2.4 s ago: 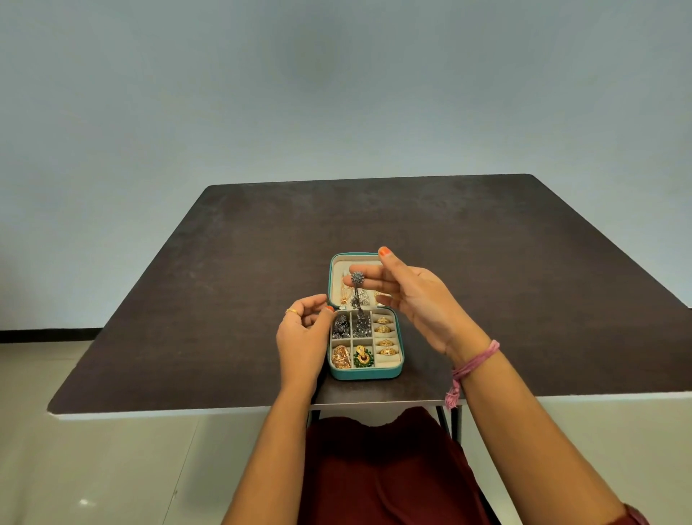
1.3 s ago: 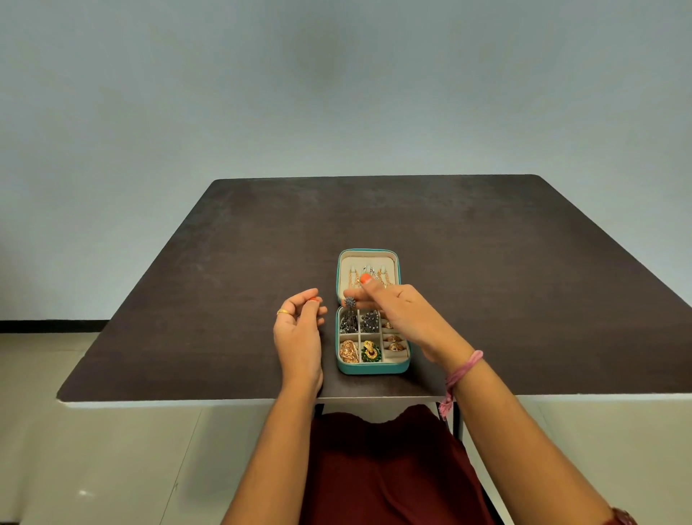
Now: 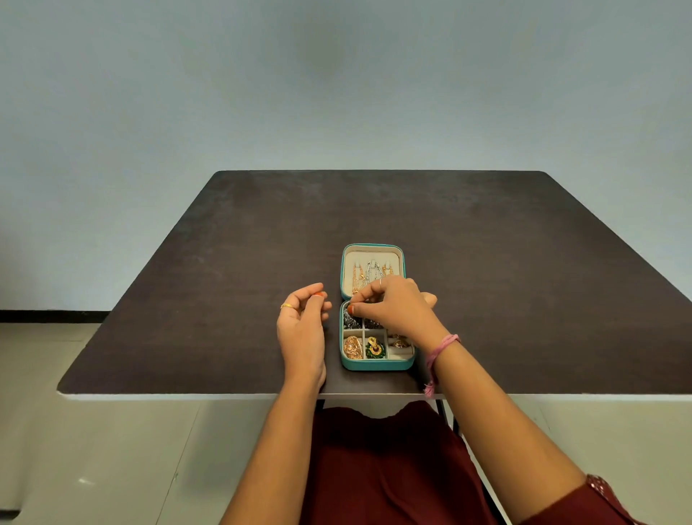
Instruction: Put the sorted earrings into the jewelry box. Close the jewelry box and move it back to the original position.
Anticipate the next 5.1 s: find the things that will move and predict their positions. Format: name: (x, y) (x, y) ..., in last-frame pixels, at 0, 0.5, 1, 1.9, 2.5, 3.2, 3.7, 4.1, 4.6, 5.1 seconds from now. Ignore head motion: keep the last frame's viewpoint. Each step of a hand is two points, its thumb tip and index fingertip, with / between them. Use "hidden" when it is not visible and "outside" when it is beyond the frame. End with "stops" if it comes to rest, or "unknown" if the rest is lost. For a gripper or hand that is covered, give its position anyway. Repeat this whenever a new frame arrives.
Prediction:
teal zippered jewelry box: (376, 322) (376, 322) (376, 322) (389, 298) (389, 297) (391, 300) (391, 302) (393, 308) stops
left hand: (318, 296)/(321, 285) (318, 296)/(321, 284) (301, 287)/(314, 277) (334, 262)/(349, 256) (340, 260)/(351, 250) (349, 258)/(352, 254) (356, 263)/(360, 259) (354, 267)/(357, 260) (355, 273)/(359, 261) (350, 295)/(352, 280)
right hand: (348, 301)/(352, 307) (355, 283)/(361, 292) (443, 264)/(429, 262) (446, 250)/(413, 252) (454, 248)/(411, 247) (437, 250)/(414, 247) (426, 259)/(411, 252) (422, 265)/(408, 260) (413, 274)/(406, 260) (386, 342)/(420, 268)

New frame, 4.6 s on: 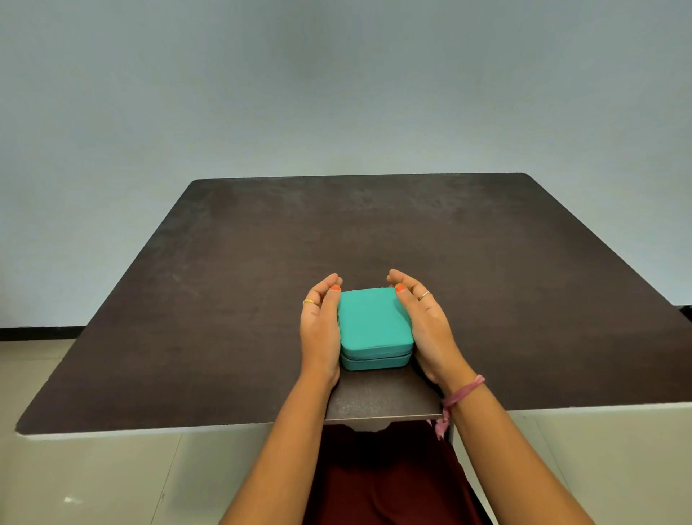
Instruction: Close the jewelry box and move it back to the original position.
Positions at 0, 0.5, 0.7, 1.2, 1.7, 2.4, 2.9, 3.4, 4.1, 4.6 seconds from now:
left hand: (336, 290)/(339, 277) (331, 314)/(334, 296) (334, 316)/(333, 291) (333, 302)/(361, 290) (336, 293)/(348, 298) (332, 364)/(339, 365) (360, 370)/(337, 392) (355, 316)/(336, 292) stops
right hand: (396, 289)/(388, 274) (368, 365)/(403, 282) (366, 364)/(402, 282) (367, 362)/(390, 282) (366, 363)/(388, 286) (365, 364)/(388, 286) (368, 373)/(396, 287) (354, 380)/(369, 376) (420, 348)/(426, 354) (402, 290)/(399, 293)

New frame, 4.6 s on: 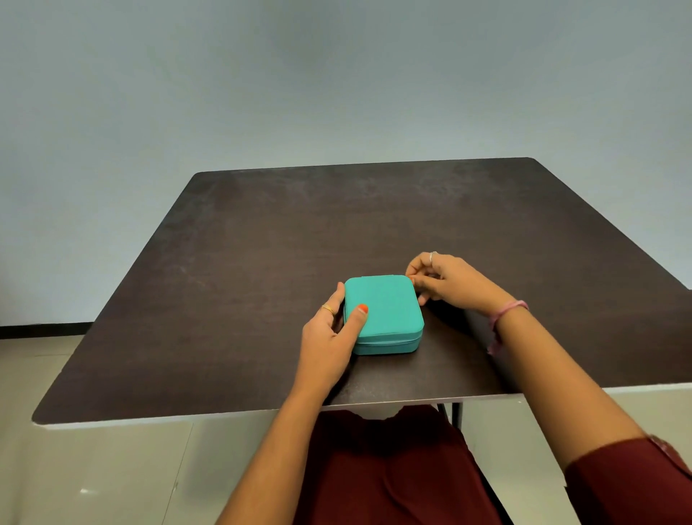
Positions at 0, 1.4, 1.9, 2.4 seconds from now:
teal zippered jewelry box: (384, 314) (312, 276) (210, 243) (170, 243)
left hand: (363, 307)/(339, 279) (275, 274)/(286, 266) (172, 243)/(186, 231) (128, 246)/(144, 235)
right hand: (410, 277)/(407, 280) (354, 296)/(343, 256) (254, 269)/(242, 232) (206, 271)/(201, 235)

